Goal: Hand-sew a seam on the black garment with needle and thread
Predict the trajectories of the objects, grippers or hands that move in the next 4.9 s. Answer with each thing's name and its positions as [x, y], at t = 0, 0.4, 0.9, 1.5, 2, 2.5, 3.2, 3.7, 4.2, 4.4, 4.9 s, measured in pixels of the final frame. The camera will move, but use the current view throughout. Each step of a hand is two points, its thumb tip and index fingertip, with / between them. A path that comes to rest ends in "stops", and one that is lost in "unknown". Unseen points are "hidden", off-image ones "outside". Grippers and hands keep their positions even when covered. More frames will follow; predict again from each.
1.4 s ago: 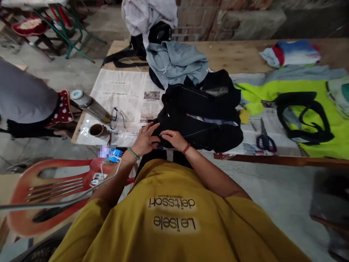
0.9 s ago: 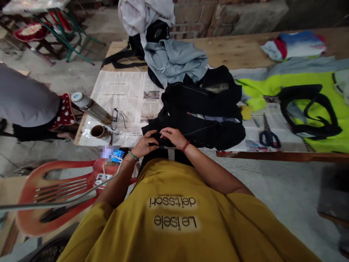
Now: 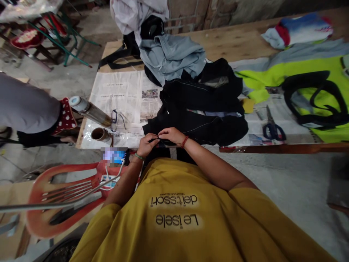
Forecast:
sewing needle with white thread: [159, 136] [159, 134] [166, 127] [157, 128] [181, 99] [211, 63] [185, 122] [197, 129] [204, 127] [207, 125] [170, 128]
left hand: [159, 140]/[158, 139] [159, 139]/[158, 139] [159, 142]/[157, 142] [157, 138]/[155, 130] [157, 138]/[155, 129] [157, 138]/[155, 129] [156, 137]/[154, 130] [160, 142]/[156, 128] [163, 135]/[162, 130] [163, 137]/[162, 132] [165, 140]/[160, 127]
right hand: [158, 137]/[158, 136] [160, 132]/[160, 131] [166, 123]/[167, 123] [159, 125]/[158, 125] [183, 101]/[179, 105] [218, 61]/[224, 68] [186, 128]/[184, 129] [198, 133]/[194, 134] [206, 132]/[203, 133] [203, 132]/[203, 132] [169, 137]/[168, 134]

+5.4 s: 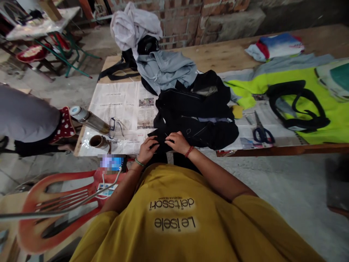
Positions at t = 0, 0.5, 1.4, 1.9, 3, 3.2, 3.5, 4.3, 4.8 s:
sewing needle with white thread: [166, 137] [167, 136] [167, 136] [167, 139] [164, 142] [165, 143] [165, 143] [164, 128] [174, 138]
left hand: [158, 145]/[158, 143] [157, 142]/[155, 141] [164, 145]/[163, 143] stops
right hand: [164, 142]/[164, 141] [167, 142]/[166, 141] [170, 137]/[164, 136] [169, 139]/[166, 142] [163, 139]/[164, 140] [164, 140]/[166, 142] [164, 141]/[166, 142] [168, 131]/[164, 130] [174, 139]/[173, 141]

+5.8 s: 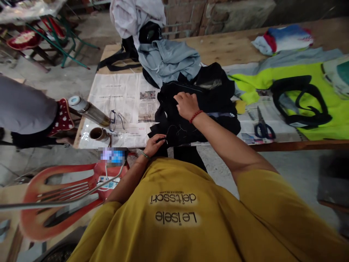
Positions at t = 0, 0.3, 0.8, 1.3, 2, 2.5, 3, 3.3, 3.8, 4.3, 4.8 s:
black garment: [199, 106] [195, 106] stops
sewing needle with white thread: [174, 98] [176, 124] [166, 137] stops
right hand: [173, 106]/[172, 102] [177, 127]/[175, 125] [166, 140]/[165, 138] [165, 139]/[166, 141] [165, 137]/[164, 137] [169, 141]/[167, 141] [168, 144]/[166, 145] [168, 140]/[166, 140] stops

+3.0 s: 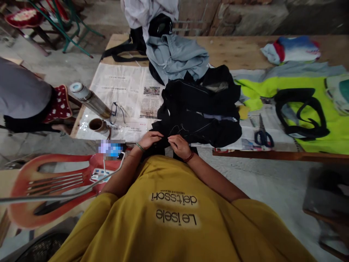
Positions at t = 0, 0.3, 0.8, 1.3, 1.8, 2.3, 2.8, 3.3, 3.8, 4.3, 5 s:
sewing needle with white thread: [167, 138] [167, 136] [166, 138] [166, 135] [166, 136] [167, 132] [169, 119] [195, 87] [221, 67] [230, 64] [208, 135]
right hand: [169, 142]/[167, 143] [170, 138]/[168, 137] [168, 139]/[166, 142] [167, 136]/[166, 136] [168, 137]/[166, 139] [171, 127]/[171, 127] [171, 121]/[169, 122] [198, 95]/[191, 94] [222, 75]/[215, 73] [231, 70]/[226, 68] [210, 140]/[205, 138]

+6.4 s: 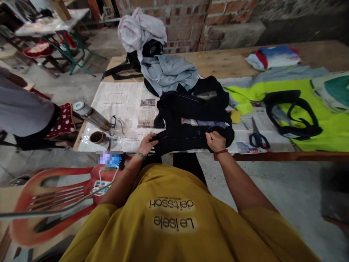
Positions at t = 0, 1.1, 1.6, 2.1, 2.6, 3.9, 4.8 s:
sewing needle with white thread: [207, 132] [208, 131] [214, 127] [327, 91] hidden [162, 143] [162, 144]
right hand: [206, 133]/[208, 138] [206, 133]/[209, 139] [214, 126]/[213, 132] [302, 96]/[311, 93] outside [162, 146]/[161, 146] [162, 146]/[161, 145]

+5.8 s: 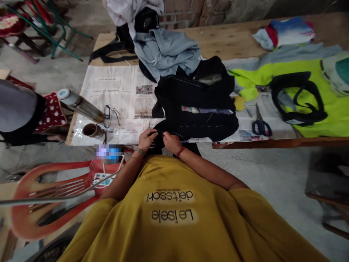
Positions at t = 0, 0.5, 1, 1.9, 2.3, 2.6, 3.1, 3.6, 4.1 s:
sewing needle with white thread: [163, 135] [163, 135] [164, 134] [161, 134] [158, 127] [158, 126] [159, 125] stops
right hand: [163, 137]/[163, 136] [164, 137]/[163, 137] [164, 136]/[162, 135] [162, 135]/[163, 139] [159, 125]/[162, 129] [158, 126]/[157, 127] [159, 125]/[158, 126] [159, 126]/[158, 127] [161, 125]/[161, 127]

